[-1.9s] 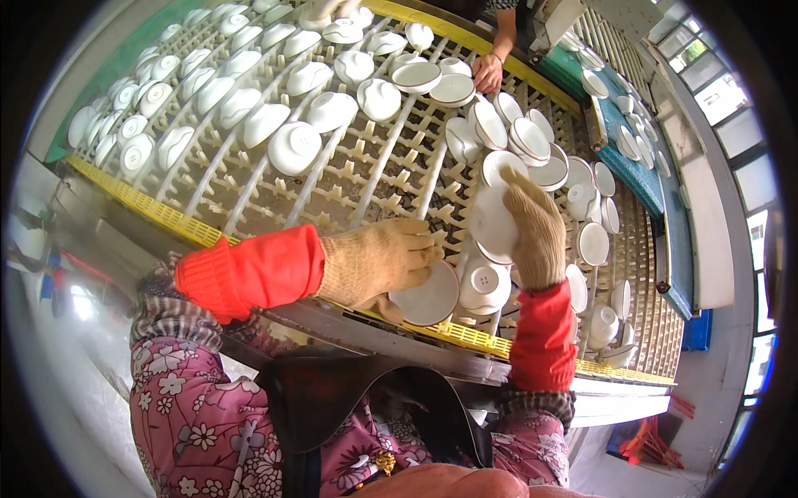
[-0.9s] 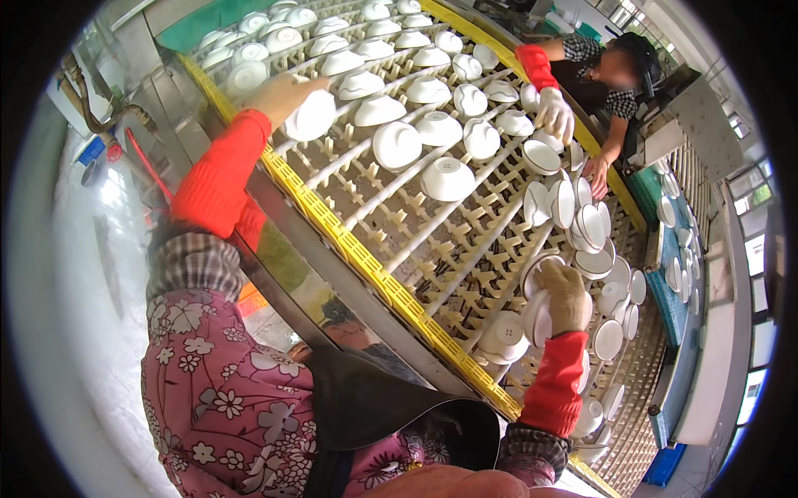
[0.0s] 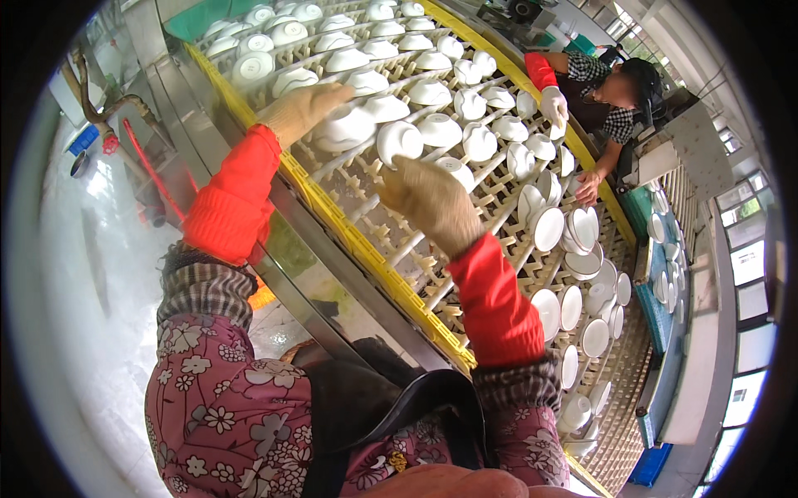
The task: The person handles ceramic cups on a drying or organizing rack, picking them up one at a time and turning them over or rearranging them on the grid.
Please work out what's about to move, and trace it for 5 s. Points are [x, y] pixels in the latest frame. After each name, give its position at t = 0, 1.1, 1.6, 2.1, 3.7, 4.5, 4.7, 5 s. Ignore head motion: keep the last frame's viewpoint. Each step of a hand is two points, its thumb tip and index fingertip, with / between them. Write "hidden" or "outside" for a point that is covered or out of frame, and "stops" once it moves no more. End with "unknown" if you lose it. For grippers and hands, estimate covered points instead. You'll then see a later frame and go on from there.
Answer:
white ceramic bowl: [546, 229] [536, 215] [442, 219] [381, 208] [372, 190] stops
white ceramic bowl: [544, 314] [537, 308] [547, 321] hidden [504, 233] stops
white ceramic bowl: hidden [530, 390] [530, 390] [530, 390] [530, 390] [530, 390] [532, 370] [524, 340]
white ceramic bowl: hidden hidden hidden hidden [551, 354] [553, 340] [561, 334] [566, 357]
white ceramic bowl: hidden hidden hidden hidden [582, 314] [538, 263] stops
left hand: [345, 108]/[340, 111] [504, 248]/[499, 221] [447, 191]/[432, 203] [386, 196]/[373, 163] [507, 211]/[498, 175] [489, 394]/[513, 383] [489, 377]/[502, 366] [504, 328]/[526, 318]
right hand: [383, 210]/[387, 187] [497, 323]/[504, 330] [540, 328]/[554, 307] [528, 286]/[551, 272] [564, 316]/[573, 306] [524, 361]/[532, 360] [540, 346]/[538, 345] [558, 361]/[556, 348]

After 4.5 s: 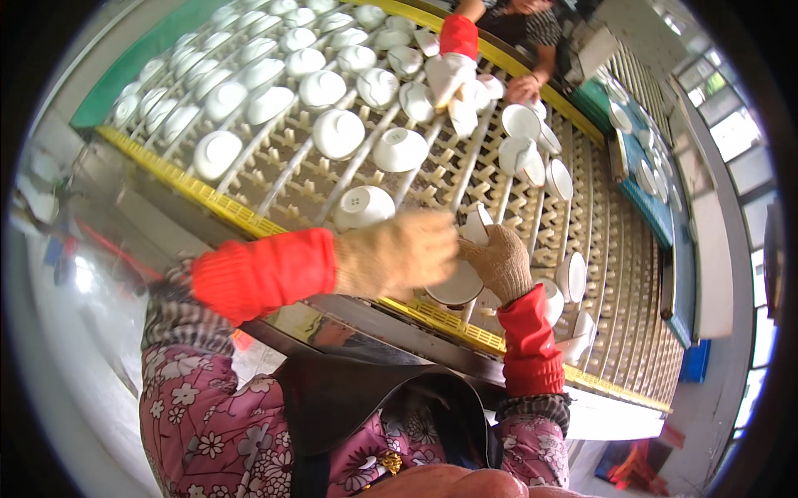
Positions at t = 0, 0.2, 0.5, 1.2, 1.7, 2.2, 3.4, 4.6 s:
white ceramic bowl: [454, 284] [455, 265] [373, 215] [329, 208] [329, 208] [329, 208] [329, 208] hidden
white ceramic bowl: [476, 227] [476, 214] [491, 237] [263, 156] [275, 159] [275, 159] hidden hidden
white ceramic bowl: [571, 276] [571, 276] [571, 276] [571, 276] [572, 261] [493, 188] [441, 141] hidden
left hand: [412, 306]/[429, 283] [419, 292]/[431, 276] [386, 224]/[406, 204] [271, 140]/[250, 124] [467, 252]/[469, 212] [444, 296]/[455, 272] [427, 95]/[405, 104] [495, 339]/[526, 279]
right hand: [455, 262]/[472, 261] [463, 237]/[467, 240] [489, 247]/[488, 236] [491, 243]/[490, 222] [534, 272]/[544, 273] [524, 217]/[520, 212] [555, 342]/[577, 317] [547, 339]/[566, 307]

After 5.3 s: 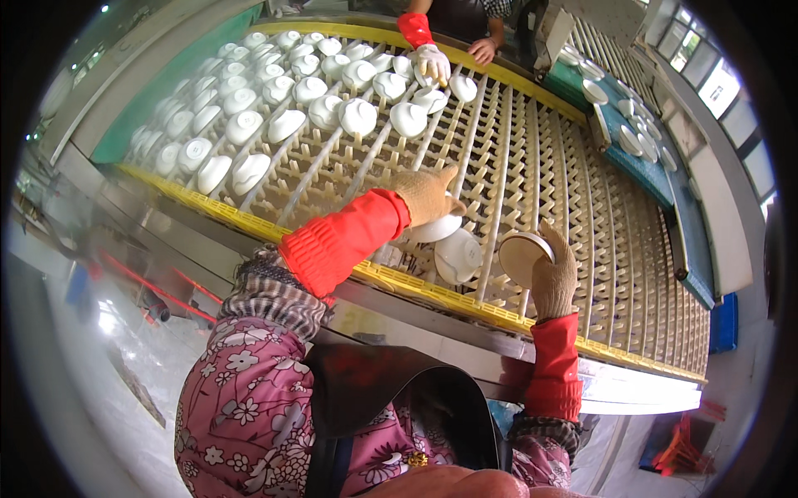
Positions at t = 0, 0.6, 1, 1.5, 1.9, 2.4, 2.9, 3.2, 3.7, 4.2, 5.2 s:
white ceramic bowl: [435, 227] [301, 134] [282, 169] [282, 169] [282, 169] [282, 169] [282, 169] [282, 169] [282, 169] hidden hidden
white ceramic bowl: [524, 258] [473, 153] [335, 170] stops
white ceramic bowl: hidden hidden hidden hidden hidden hidden hidden hidden hidden [655, 241] [605, 200]
left hand: [457, 222]/[449, 178] [302, 159]/[308, 130] [271, 220]/[260, 192] [232, 401]/[220, 398] [258, 414]/[248, 415] [270, 420]/[262, 423] [281, 421]/[273, 426] [283, 421]/[277, 428] [275, 366]/[267, 368] [281, 261]/[239, 239] [533, 288]/[513, 254]
right hand: [542, 275]/[540, 237] [477, 166]/[492, 126] [429, 228]/[414, 210] [523, 281]/[522, 264] [526, 279]/[520, 265] [533, 278]/[527, 266] [544, 281]/[537, 268] [548, 280]/[541, 270] [546, 261]/[540, 251] [585, 227]/[581, 225] [604, 222]/[601, 203]

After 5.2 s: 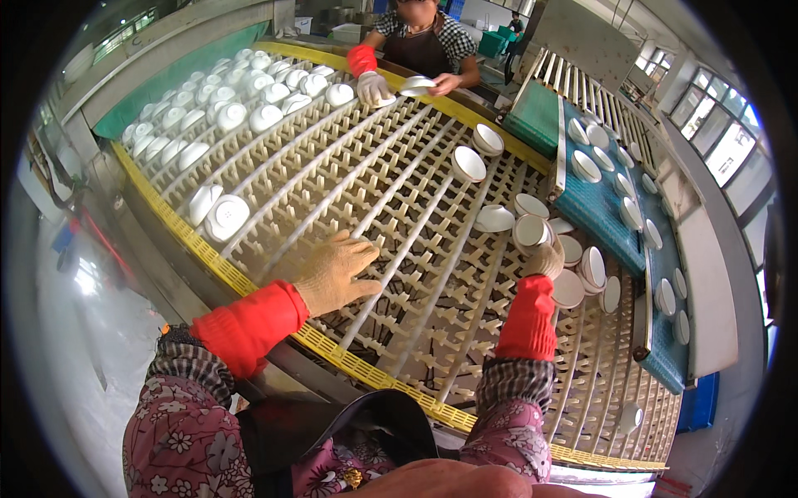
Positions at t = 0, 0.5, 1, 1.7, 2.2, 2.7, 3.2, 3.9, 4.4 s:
white ceramic bowl: [531, 233] [399, 247] [381, 232] [355, 223] [312, 188] [318, 182] [268, 160] stops
white ceramic bowl: hidden hidden hidden [397, 234] [338, 223] [354, 203] [337, 195] [297, 222] hidden
white ceramic bowl: hidden hidden [585, 258] [536, 253] [383, 241] [396, 276] [412, 298] [391, 299] [391, 299]
white ceramic bowl: hidden hidden hidden hidden hidden hidden hidden [392, 195] [300, 168]
white ceramic bowl: hidden hidden hidden hidden hidden [389, 244] [389, 244] [389, 244] [411, 245]
left hand: [381, 305]/[372, 267] [373, 294]/[372, 238] [355, 280]/[355, 228] [381, 273]/[357, 270] [351, 200]/[343, 209] [342, 171]/[360, 189] [343, 232]/[342, 192] [318, 202]/[309, 198] [331, 233]/[326, 210]
right hand: [537, 262]/[539, 241] [438, 244]/[437, 229] [602, 278]/[598, 293] [525, 282]/[526, 270] [377, 298]/[389, 249] [404, 328]/[403, 286] [426, 331]/[434, 321] [453, 211]/[443, 176] [428, 246]/[426, 218]

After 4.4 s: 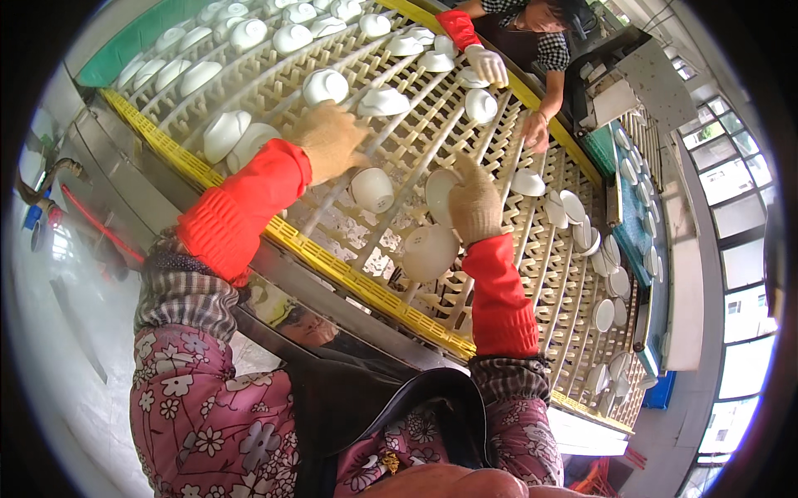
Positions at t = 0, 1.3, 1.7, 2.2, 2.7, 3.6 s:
white ceramic bowl: [444, 197] [365, 121] stops
white ceramic bowl: hidden [476, 290] [375, 207] [352, 222] [362, 216] [362, 216]
left hand: [357, 174]/[352, 148] [413, 276]/[435, 222] [366, 205]/[387, 171] [346, 212]/[336, 184] [230, 127]/[193, 117] [233, 130]/[215, 105]
right hand: [459, 199]/[458, 171] [494, 292]/[496, 282] [453, 236]/[460, 209] [484, 294]/[485, 278] [486, 289]/[486, 276] [477, 295]/[477, 282]

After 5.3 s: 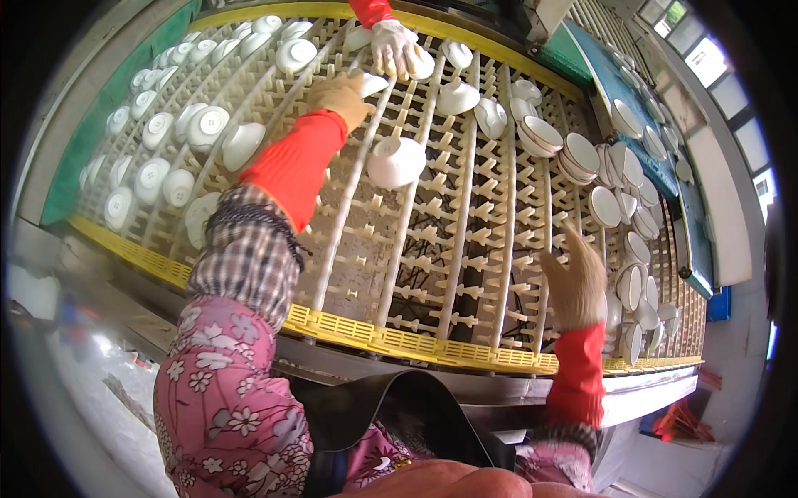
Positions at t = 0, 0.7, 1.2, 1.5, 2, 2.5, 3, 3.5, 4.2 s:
white ceramic bowl: [367, 85] [380, 99] [380, 99] [380, 99] [380, 99] [380, 99] [380, 99] [380, 99] hidden
white ceramic bowl: hidden [540, 232] [456, 186] stops
white ceramic bowl: hidden [589, 158] [589, 158] [581, 150] [570, 224] [570, 224] [570, 224] [570, 224] hidden
white ceramic bowl: hidden hidden hidden hidden [621, 162] [592, 155] [585, 193] [519, 244] [377, 268]
white ceramic bowl: hidden hidden hidden hidden hidden hidden hidden [553, 162] [528, 144]
left hand: [369, 124]/[352, 95] [358, 171]/[349, 135] [360, 268]/[361, 214] [394, 289]/[398, 240] [400, 281]/[396, 240] [425, 290]/[434, 240] [462, 298]/[464, 247] [471, 299]/[496, 263] [388, 246]/[389, 239]
right hand: [543, 271]/[563, 243] [525, 254]/[532, 234] [570, 185]/[588, 184] [558, 173]/[573, 157] [516, 240]/[521, 246] [593, 180]/[596, 181] [562, 194]/[560, 181] [531, 178]/[546, 156] [529, 181]/[531, 138]

